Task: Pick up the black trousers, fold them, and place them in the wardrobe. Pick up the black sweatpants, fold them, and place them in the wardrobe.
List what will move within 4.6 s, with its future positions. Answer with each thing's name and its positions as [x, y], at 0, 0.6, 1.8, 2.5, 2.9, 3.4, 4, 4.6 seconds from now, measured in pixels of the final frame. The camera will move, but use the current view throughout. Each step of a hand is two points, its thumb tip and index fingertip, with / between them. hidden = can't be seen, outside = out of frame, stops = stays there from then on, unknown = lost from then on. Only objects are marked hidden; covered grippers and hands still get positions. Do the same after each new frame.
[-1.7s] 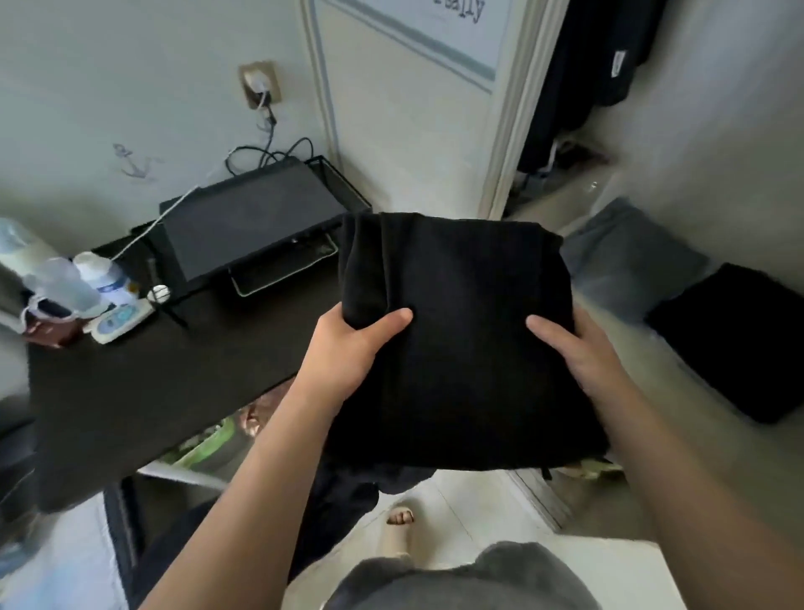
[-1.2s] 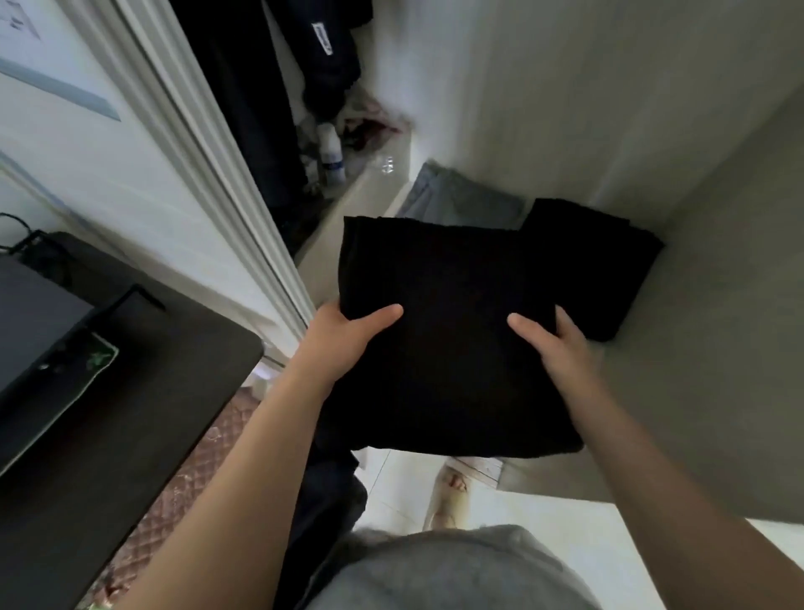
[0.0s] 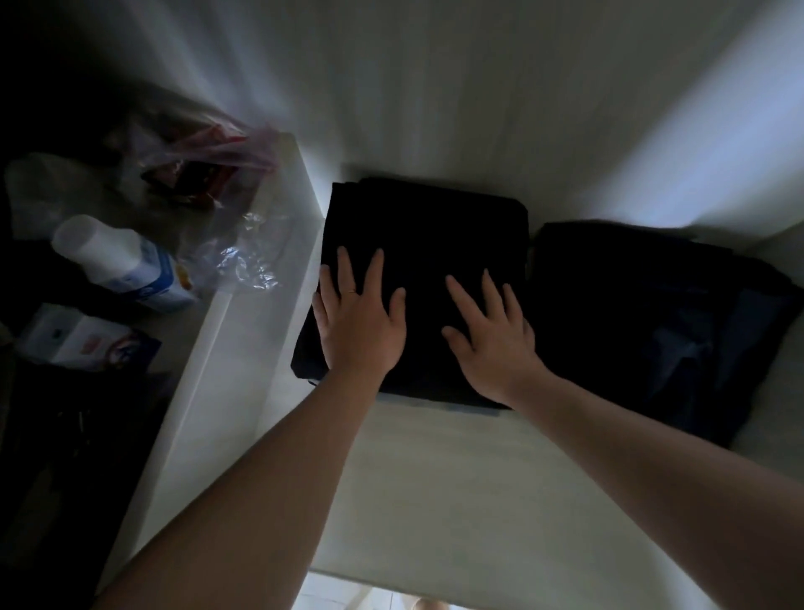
black trousers: [421, 289] [412, 281] [417, 399] [417, 399] [417, 399] hidden hidden hidden
left hand: [399, 289]/[375, 248] [394, 278]/[369, 240] outside unknown
right hand: [443, 324]/[454, 269] [430, 307]/[441, 265] outside unknown

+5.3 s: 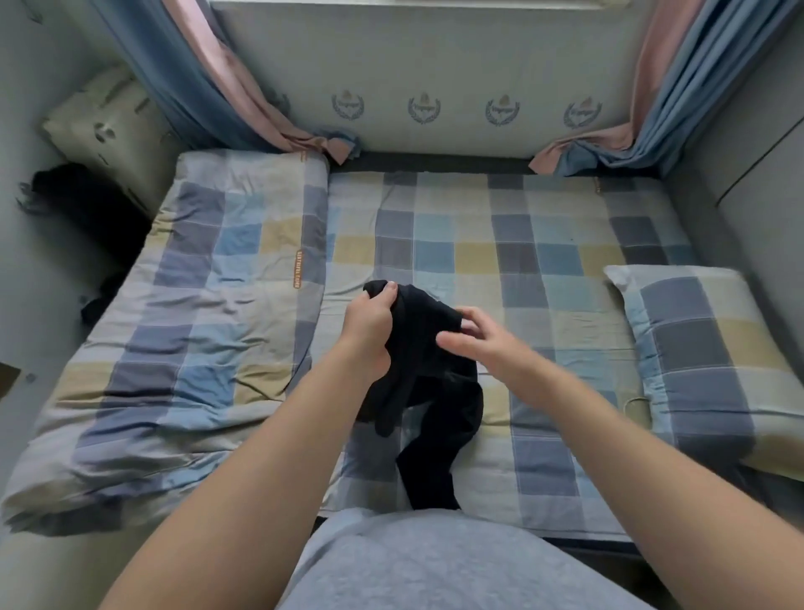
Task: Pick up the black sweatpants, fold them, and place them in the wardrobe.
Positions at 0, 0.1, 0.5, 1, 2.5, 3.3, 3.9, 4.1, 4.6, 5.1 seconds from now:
black sweatpants with white drawstring: [425, 371] [425, 356] [424, 349] [438, 364] [461, 342] [468, 378] [471, 357] [453, 378] [456, 369] [472, 394]
left hand: [393, 283]/[401, 293] [402, 282]/[409, 281] [414, 290]/[420, 266] [450, 335]/[438, 293] [448, 331]/[456, 333] [482, 301]/[470, 296] [452, 314]/[459, 319] [427, 294]/[439, 305] [408, 293]/[399, 301] [452, 329]/[460, 325]
right hand: [435, 332]/[438, 315] [424, 370]/[433, 340] [430, 351]/[425, 343] [468, 283]/[451, 273] [550, 216]/[527, 238] [502, 318]/[489, 321] [513, 279]/[506, 268] [483, 347]/[479, 315] [500, 327]/[493, 325] [498, 329]/[504, 332]

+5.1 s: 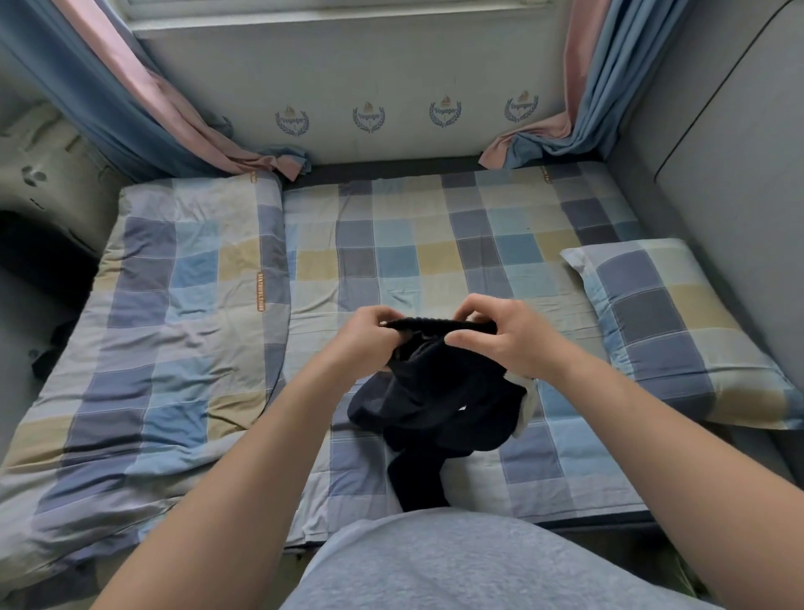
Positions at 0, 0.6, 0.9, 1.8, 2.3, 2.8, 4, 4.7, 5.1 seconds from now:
black sweatpants with white drawstring: [437, 396] [428, 398] [421, 408] [412, 327] [403, 112] outside outside outside outside
left hand: [405, 336]/[413, 330] [344, 339]/[363, 326] [292, 376]/[305, 366] [283, 245]/[277, 251] outside unknown
right hand: [445, 330]/[452, 332] [513, 354]/[497, 352] [546, 360]/[527, 345] [518, 222]/[519, 226] outside unknown

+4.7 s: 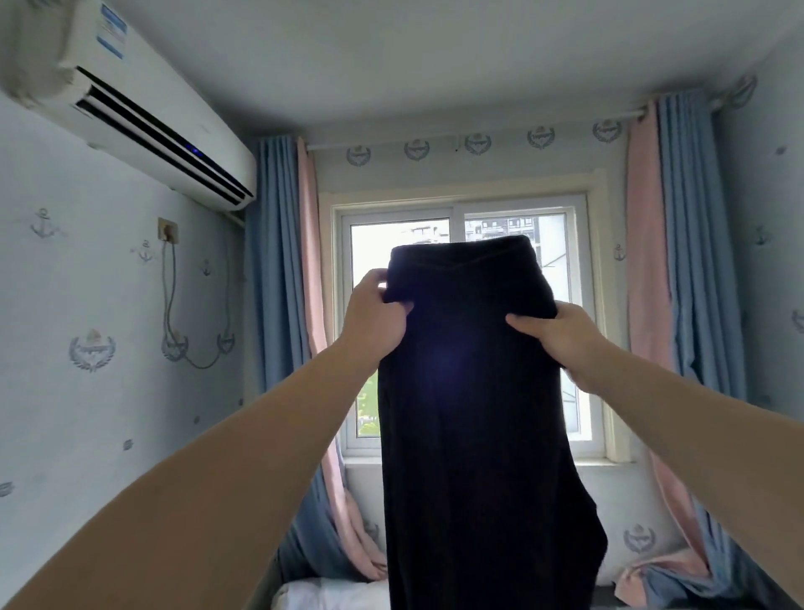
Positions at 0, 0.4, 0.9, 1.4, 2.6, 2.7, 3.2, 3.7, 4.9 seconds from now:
black sweatpants with white drawstring: [477, 434] [453, 528] outside outside outside outside outside outside outside
left hand: [407, 299]/[402, 273] [344, 354]/[339, 330] [288, 601]/[297, 535] outside outside outside outside outside outside
right hand: [504, 318]/[510, 310] [487, 388]/[491, 375] outside/[501, 591] outside outside outside outside outside outside

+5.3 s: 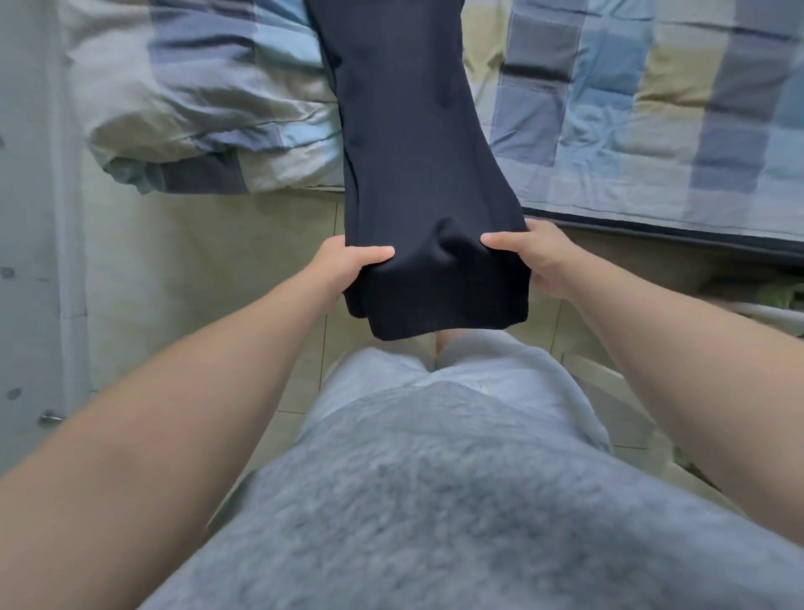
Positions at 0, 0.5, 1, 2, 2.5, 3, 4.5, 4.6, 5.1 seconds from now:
black sweatpants with white drawstring: [421, 151] [411, 95] [385, 226] [361, 66] [368, 5] [368, 19] [370, 43] [370, 35] [366, 34]
left hand: [396, 251]/[382, 241] [381, 313]/[375, 313] [324, 468]/[323, 470] [264, 86]/[270, 94] outside outside [338, 147]/[334, 162] [336, 144]/[332, 162] [313, 130]/[304, 153]
right hand: [478, 243]/[479, 231] [477, 308]/[482, 306] [460, 462]/[461, 452] [461, 59]/[461, 74] outside outside [412, 137]/[427, 148] [417, 138]/[431, 149] [426, 134]/[435, 148]

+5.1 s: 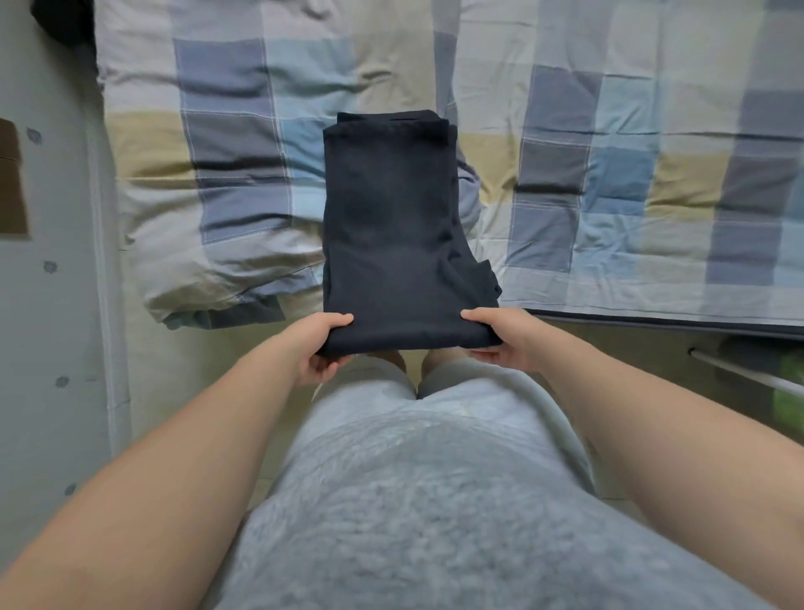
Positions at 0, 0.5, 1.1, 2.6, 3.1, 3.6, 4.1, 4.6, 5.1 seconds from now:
black sweatpants with white drawstring: [400, 239] [400, 187] [396, 173] [389, 250] [551, 360] outside outside outside outside
left hand: [355, 322]/[347, 337] [337, 170]/[355, 178] [370, 172]/[342, 135] [343, 223]/[344, 249] [504, 311]/[469, 322] outside outside outside outside
right hand: [457, 319]/[464, 319] [464, 156]/[458, 165] [436, 163]/[448, 135] [437, 245]/[430, 253] [630, 381]/[636, 369] outside outside outside outside

